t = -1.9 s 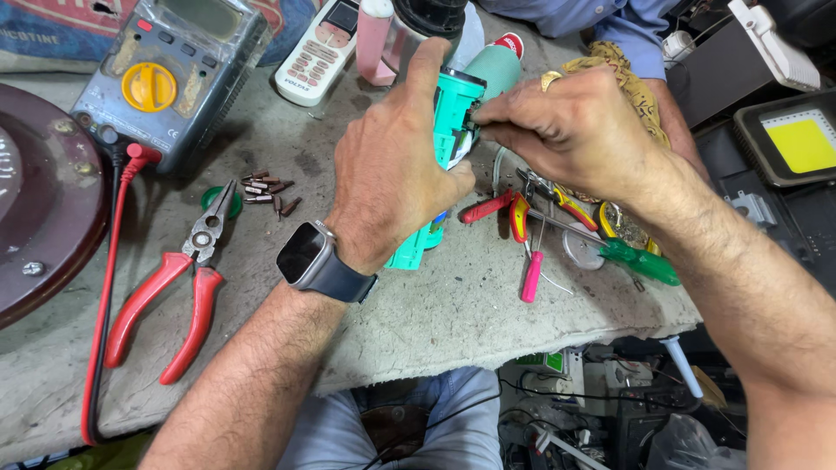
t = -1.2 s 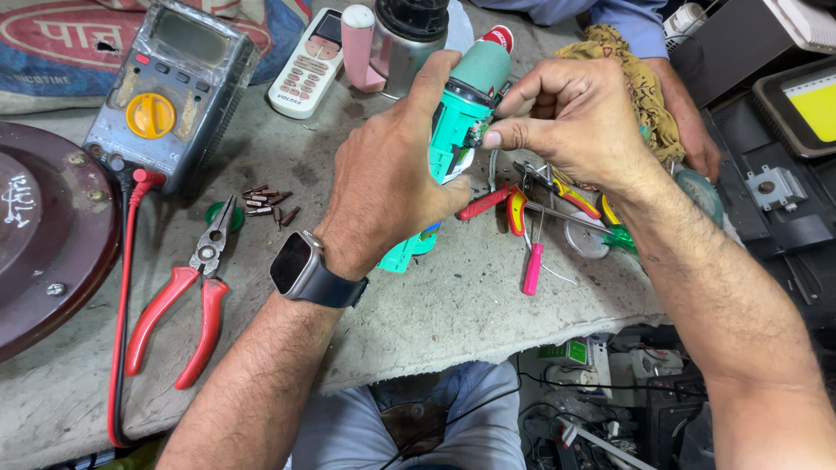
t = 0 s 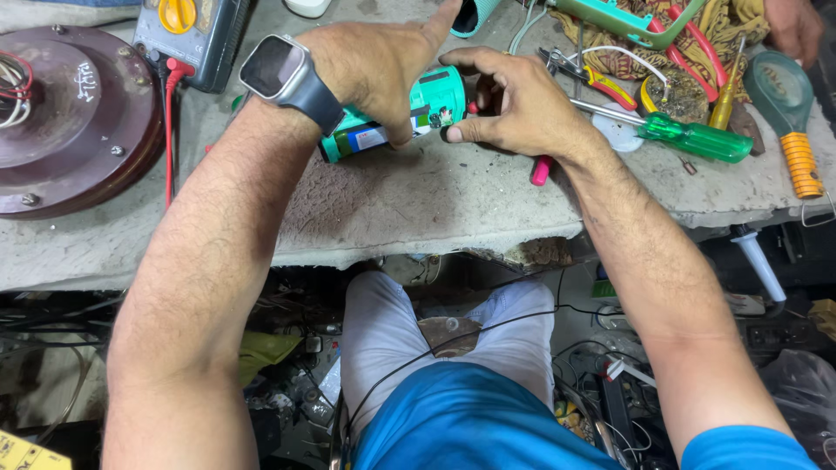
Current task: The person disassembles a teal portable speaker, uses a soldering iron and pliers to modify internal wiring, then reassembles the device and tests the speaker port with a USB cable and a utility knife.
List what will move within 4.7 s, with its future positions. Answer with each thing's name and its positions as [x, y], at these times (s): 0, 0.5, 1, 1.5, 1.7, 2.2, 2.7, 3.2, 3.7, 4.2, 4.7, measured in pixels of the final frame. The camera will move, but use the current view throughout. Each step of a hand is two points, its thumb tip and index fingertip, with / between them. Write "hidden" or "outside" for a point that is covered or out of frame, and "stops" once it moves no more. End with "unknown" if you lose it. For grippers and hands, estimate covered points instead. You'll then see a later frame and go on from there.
teal speaker body: [398, 115] [401, 106] [410, 100] [423, 100] [432, 98] [433, 87] [438, 89] [434, 88] [398, 97] [378, 118] [391, 120]
teal speaker cover panel with black buttons: [411, 89] [403, 78] [408, 75] [353, 93] [353, 95] [351, 89] [354, 91] [352, 89] [380, 74] [356, 85] [382, 96]
left hand: [393, 143]/outside [393, 129]/outside [386, 122]/[398, 60] [415, 125]/[396, 75] [413, 118]/[398, 76] [419, 117]/[401, 72] [410, 111]/[402, 75] [417, 107]/[404, 74] [401, 143]/[385, 21] [337, 142]/[323, 30] [368, 145]/[352, 46]
right hand: [448, 141]/[445, 57] [451, 136]/[448, 58] [440, 134]/[435, 63] [448, 130]/[438, 62] [451, 121]/[441, 58] [449, 113]/[439, 51] [449, 110]/[439, 51] [445, 111]/[434, 51] [441, 132]/[428, 57] [448, 141]/[439, 55] [447, 133]/[438, 51]

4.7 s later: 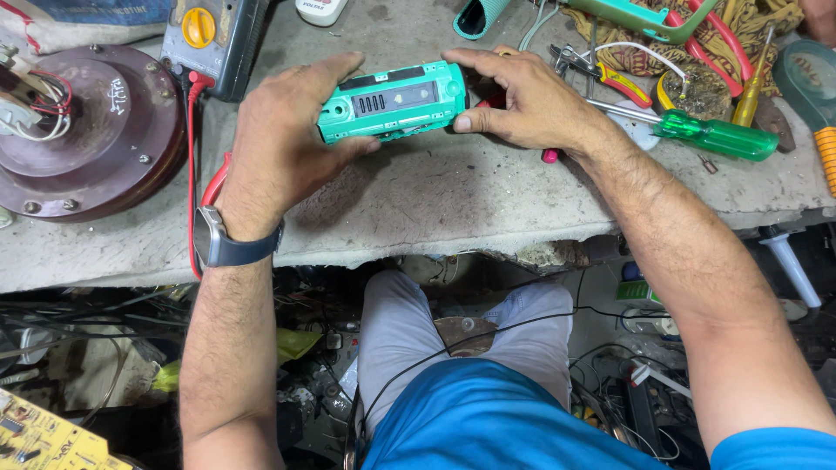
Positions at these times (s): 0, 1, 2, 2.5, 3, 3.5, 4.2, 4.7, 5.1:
teal speaker body: [398, 124] [404, 108] [398, 101] [403, 90] [395, 97] [402, 92] [402, 91] [400, 81] [389, 86]
teal speaker cover panel with black buttons: [389, 101] [371, 69] [395, 131] [401, 132] [394, 94] [397, 86] [396, 84] [402, 100] [392, 96]
left hand: [375, 149]/[357, 54] [373, 130]/[336, 48] [373, 154]/[378, 107] [382, 159]/[368, 98] [377, 137]/[354, 75] [385, 128]/[367, 64] [378, 126]/[361, 67] [384, 136]/[366, 68] [376, 138]/[342, 61]
right hand: [456, 135]/[446, 54] [458, 126]/[449, 50] [462, 123]/[450, 52] [458, 114]/[450, 49] [457, 101]/[448, 47] [458, 103]/[444, 48] [462, 99]/[446, 47] [467, 122]/[450, 49] [464, 124]/[451, 30]

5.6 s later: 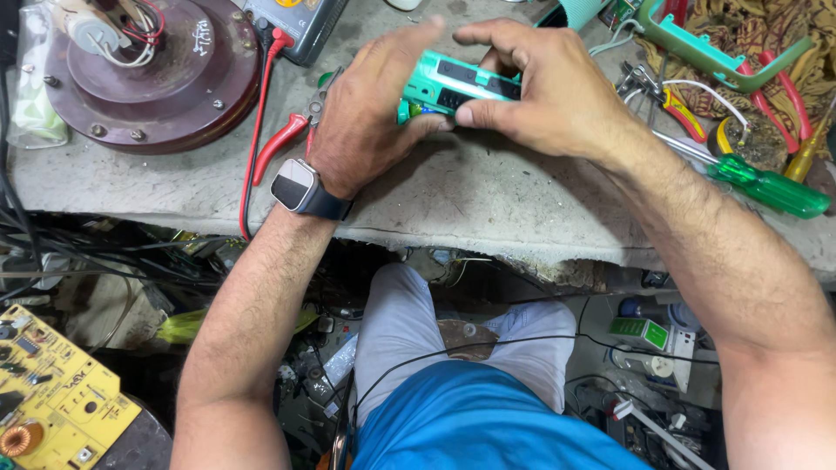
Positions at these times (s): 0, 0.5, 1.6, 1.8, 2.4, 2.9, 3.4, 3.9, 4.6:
teal speaker body: [438, 107] [432, 86] [438, 95] [436, 96] [435, 105] [456, 112] [482, 112] [463, 99] [397, 92]
teal speaker cover panel with black buttons: [468, 89] [490, 91] [435, 87] [436, 87] [434, 95] [452, 112] [476, 113] [458, 106] [387, 96]
left hand: [444, 134]/[429, 29] [436, 101]/[428, 54] [452, 131]/[455, 68] [454, 130]/[456, 65] [459, 129]/[460, 59] [482, 126]/[487, 49] [493, 127]/[481, 45] [484, 123]/[459, 60] [448, 132]/[418, 84]
right hand: [468, 121]/[465, 42] [506, 112]/[516, 99] [509, 130]/[533, 41] [505, 131]/[522, 53] [507, 122]/[518, 58] [505, 129]/[513, 62] [504, 119]/[514, 45] outside outside

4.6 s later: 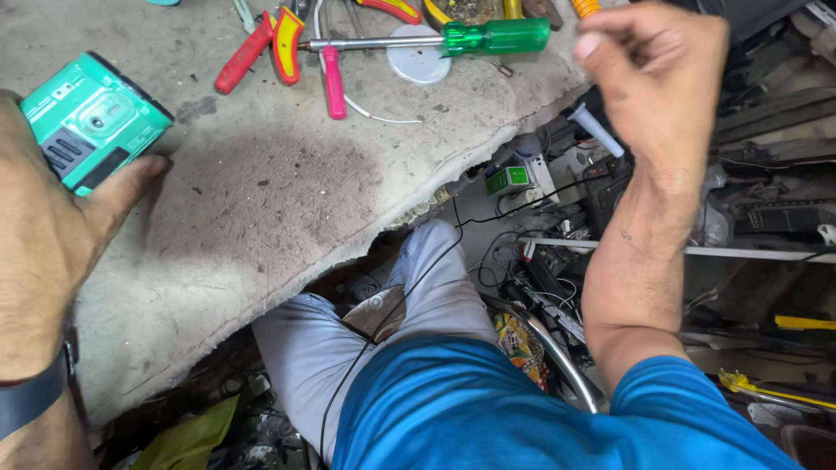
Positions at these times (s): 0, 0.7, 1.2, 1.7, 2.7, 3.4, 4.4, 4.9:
teal speaker body: [76, 133] outside [83, 138] [75, 173] [42, 308] stops
teal speaker cover panel with black buttons: [65, 146] outside [94, 128] [86, 152] [56, 235] stops
green-handled screwdriver: [451, 39] outside [462, 25] stops
black USB cable: [398, 303] [398, 303] [398, 303] [376, 335] [369, 343] [399, 270] [385, 205] [377, 202]
tiny metal USB socket: hidden hidden hidden hidden hidden hidden [364, 293] [343, 285]
left hand: [155, 168]/[39, 141] [56, 174]/outside [173, 172]/[13, 104] unknown
right hand: [588, 39]/[588, 37] [518, 22]/outside [509, 115]/[518, 83] [370, 368]/[359, 347] [394, 352]/[382, 337] [402, 311]/[390, 307] [400, 279]/[388, 253] [380, 275]/[370, 245]

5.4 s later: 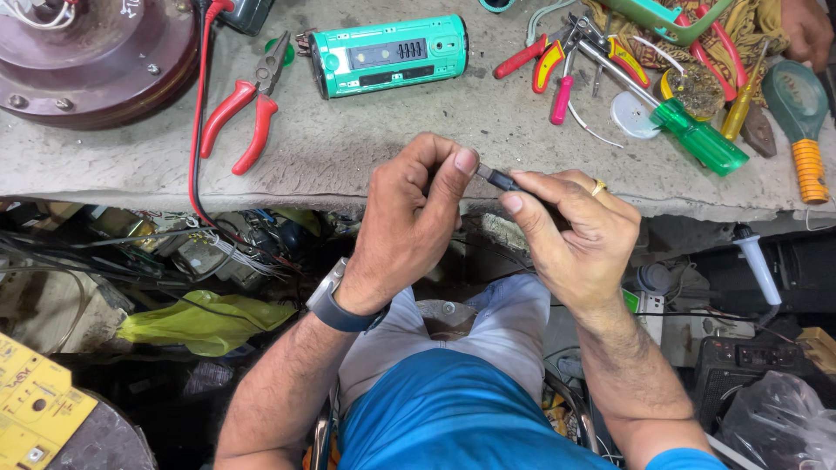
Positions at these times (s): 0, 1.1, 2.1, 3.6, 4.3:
teal speaker body: [389, 57] [389, 57] [402, 43] [397, 21] [401, 22]
teal speaker cover panel with black buttons: [389, 54] [389, 54] [402, 38] [395, 17] [397, 16]
black USB cable: [507, 183] [701, 195] [545, 59] outside outside
tiny metal USB socket: [478, 168] hidden [483, 52] [434, 1] [439, 1]
left hand: [464, 157]/[463, 175] [442, 118]/[434, 105] [421, 65]/outside [409, 56]/[383, 18] [416, 53]/[408, 1]
right hand: [510, 197]/[522, 174] [641, 199]/[661, 183] [489, 59]/[497, 43] [442, 0]/outside [449, 1]/outside

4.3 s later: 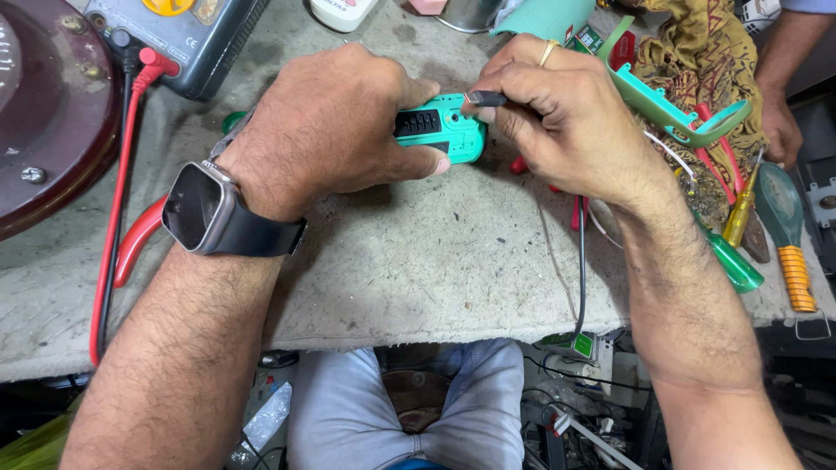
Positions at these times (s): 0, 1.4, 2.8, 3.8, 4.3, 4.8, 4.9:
teal speaker body: [421, 133] [424, 133] [424, 133] [426, 158] [437, 169] [447, 177] [448, 179]
teal speaker cover panel with black buttons: [415, 124] [417, 123] [418, 124] [422, 155] [434, 166] [444, 173] [444, 174]
black USB cable: [503, 101] [506, 91] [510, 83] [566, 134] [635, 205] [475, 460] [474, 467]
tiny metal USB socket: [473, 112] hidden hidden [513, 174] [502, 200] stops
left hand: [436, 171]/[429, 104] [432, 172]/[422, 112] [431, 173]/[422, 120] [417, 202]/[416, 129] [427, 218]/[442, 136] [437, 219]/[445, 158] [438, 221]/[440, 159]
right hand: [485, 113]/[477, 98] [482, 103]/[525, 59] [480, 98]/[528, 62] [530, 161]/[536, 136] [585, 207]/[579, 189] outside outside

